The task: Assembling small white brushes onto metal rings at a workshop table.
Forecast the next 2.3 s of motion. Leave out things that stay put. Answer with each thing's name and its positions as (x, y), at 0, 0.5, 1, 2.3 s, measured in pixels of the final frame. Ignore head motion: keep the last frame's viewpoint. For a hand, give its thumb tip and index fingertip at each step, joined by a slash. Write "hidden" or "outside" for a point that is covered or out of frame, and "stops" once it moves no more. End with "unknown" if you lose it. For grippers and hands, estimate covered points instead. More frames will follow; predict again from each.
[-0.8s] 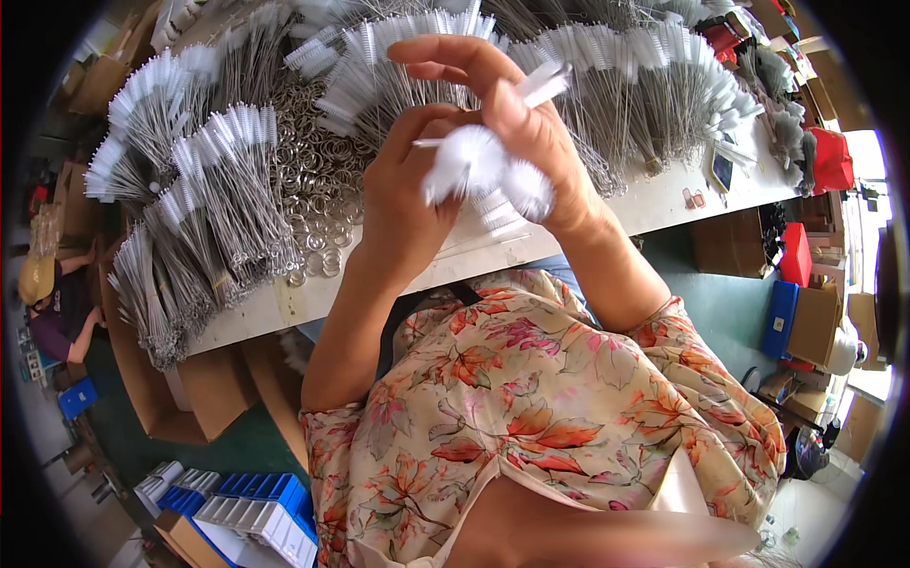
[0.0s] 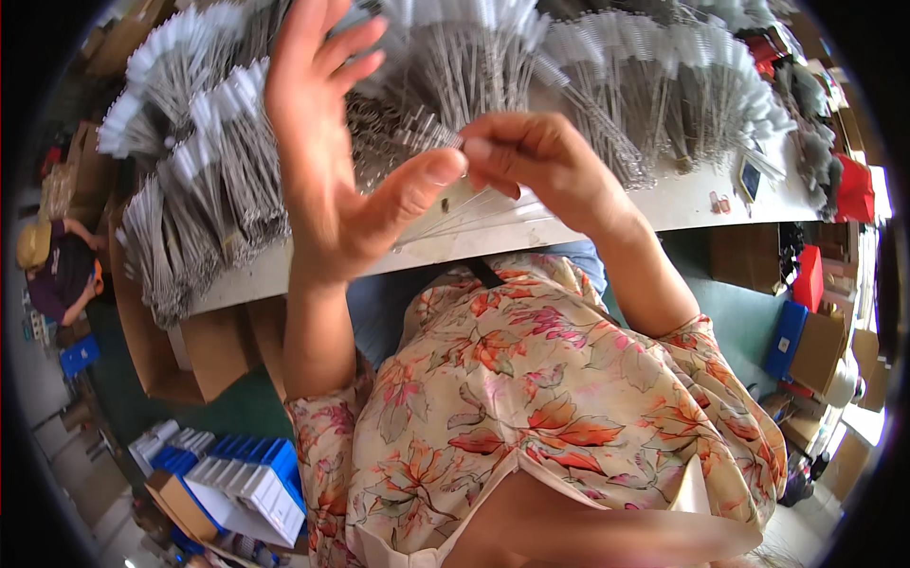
bunch of white wire brushes: (462, 142) (486, 212) (463, 206) (397, 211)
metal ring: hidden hidden (386, 232) (372, 180)
left hand: (464, 162)/outside (478, 259)/(465, 229) (385, 236)/(379, 238) (339, 203)/(339, 144)
right hand: (480, 136)/(460, 156) (485, 233)/(479, 245) (471, 243)/(463, 239) (393, 178)/(385, 178)

